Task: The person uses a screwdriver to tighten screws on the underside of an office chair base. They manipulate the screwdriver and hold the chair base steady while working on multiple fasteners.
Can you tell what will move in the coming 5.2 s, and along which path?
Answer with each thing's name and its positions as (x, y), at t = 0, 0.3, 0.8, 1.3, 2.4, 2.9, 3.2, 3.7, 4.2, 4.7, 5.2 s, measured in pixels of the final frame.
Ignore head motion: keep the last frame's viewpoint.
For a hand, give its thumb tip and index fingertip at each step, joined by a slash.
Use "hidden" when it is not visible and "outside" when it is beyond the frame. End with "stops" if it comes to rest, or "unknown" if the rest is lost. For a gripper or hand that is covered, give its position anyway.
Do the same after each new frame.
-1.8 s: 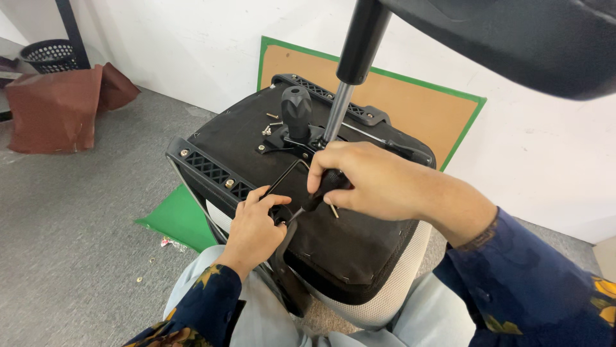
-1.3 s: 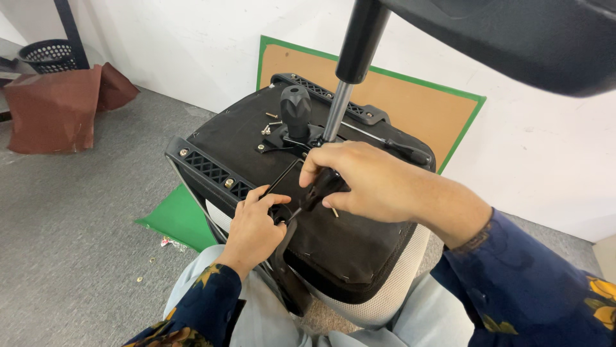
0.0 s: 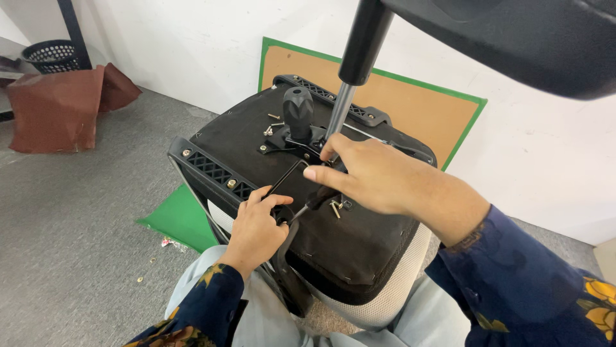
right hand: (320, 177)/(337, 166) (325, 209)/(314, 175) (314, 194)/(317, 176) (306, 184)/(311, 173) (317, 191)/(324, 182) (316, 179)/(335, 176) (314, 202)/(302, 169) (318, 205)/(305, 179) (304, 192)/(309, 173) (303, 185)/(311, 166) (313, 178)/(323, 169)

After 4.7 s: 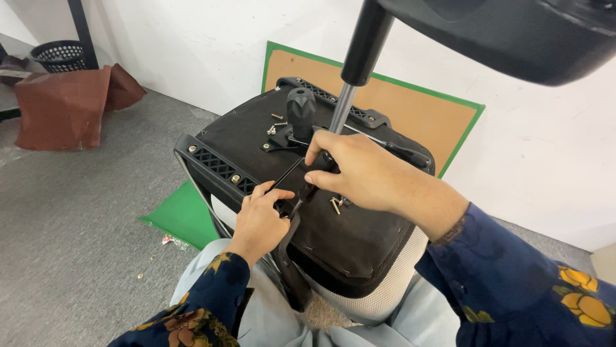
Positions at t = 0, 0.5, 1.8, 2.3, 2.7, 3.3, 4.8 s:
black-handled screwdriver: (310, 189) (315, 188) (323, 191) (356, 215) (351, 208) (350, 212) (322, 200)
left hand: (283, 220)/(291, 197) (283, 222)/(292, 198) (276, 223)/(281, 217) (285, 239)/(282, 215) (284, 213)/(281, 200) (282, 212)/(280, 202) (300, 236)/(246, 215)
right hand: (305, 179)/(312, 162) (314, 173)/(324, 165) (323, 188)/(320, 177) (374, 229)/(380, 212) (354, 225)/(355, 235) (353, 228)/(353, 234) (317, 216)/(319, 224)

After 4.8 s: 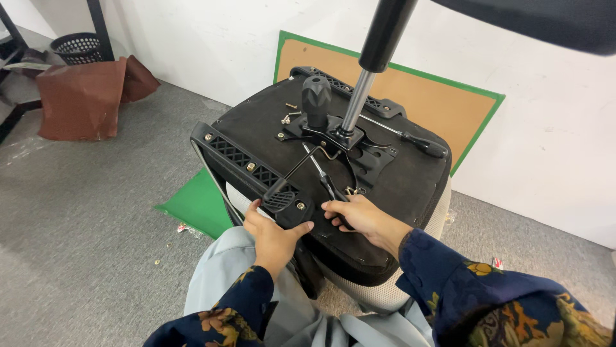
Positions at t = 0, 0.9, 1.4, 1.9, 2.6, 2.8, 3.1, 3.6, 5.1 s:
black-handled screwdriver: (331, 189) (334, 196) (356, 156) (332, 158) (328, 157) (323, 155) (315, 156) (317, 159) (320, 158)
left hand: (308, 224)/(254, 203) (312, 228)/(290, 214) (308, 182)/(306, 155) (312, 194)/(315, 191) (311, 195)/(314, 189) (313, 196)/(310, 193) (314, 196)/(301, 196) (316, 190)/(308, 183) (314, 193)/(311, 186)
right hand: (326, 205)/(328, 213) (333, 213)/(338, 220) (364, 160)/(377, 129) (329, 156)/(340, 131) (318, 156)/(332, 130) (309, 135)/(324, 131) (309, 141)/(292, 115) (310, 145)/(300, 107) (320, 162)/(308, 129)

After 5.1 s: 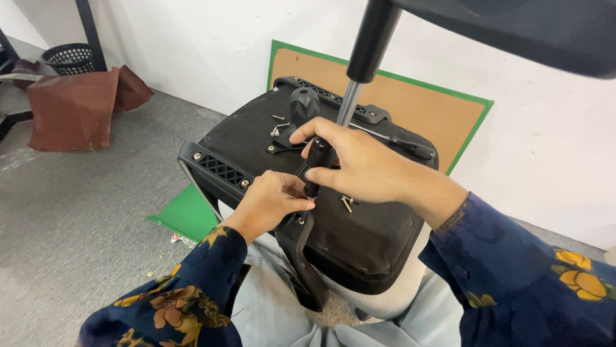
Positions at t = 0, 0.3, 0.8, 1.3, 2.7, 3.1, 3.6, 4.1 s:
black-handled screwdriver: (315, 173) (312, 177) (317, 178) (339, 181) (328, 184) stops
left hand: (309, 205)/(307, 199) (310, 206)/(305, 199) (311, 208)/(309, 196) (297, 215)/(304, 206) (297, 227)/(295, 201) (296, 223)/(297, 207) stops
right hand: (315, 178)/(302, 144) (301, 169)/(294, 140) (309, 168)/(316, 156) (341, 167)/(353, 155) (338, 190)/(333, 168) (330, 183)/(328, 167) (330, 181)/(329, 164) (327, 188)/(321, 173)

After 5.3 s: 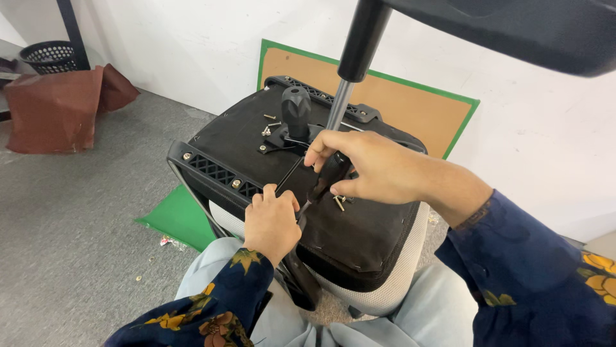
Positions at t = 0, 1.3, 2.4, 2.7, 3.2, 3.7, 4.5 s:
right hand: (322, 194)/(302, 162) (333, 158)/(345, 158) (335, 167)/(345, 165) (319, 195)/(309, 164) (311, 202)/(297, 173) (314, 201)/(294, 176) (298, 185)/(300, 151)

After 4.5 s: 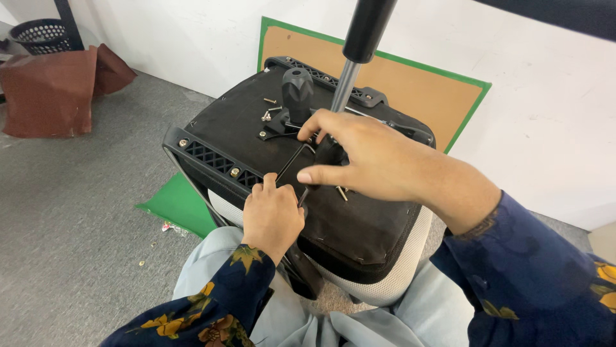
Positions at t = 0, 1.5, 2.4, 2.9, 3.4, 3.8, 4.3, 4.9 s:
left hand: (301, 210)/(290, 202) (292, 210)/(284, 208) (292, 209)/(284, 206) (287, 209)/(284, 205) (286, 207)/(283, 206) (293, 210)/(284, 204) (294, 209)/(286, 202) (299, 209)/(286, 201)
right hand: (298, 175)/(301, 138) (317, 158)/(319, 144) (318, 178)/(310, 143) (325, 178)/(304, 148) (319, 170)/(316, 148) (319, 158)/(336, 149) (308, 155)/(319, 144) (318, 162)/(324, 157)

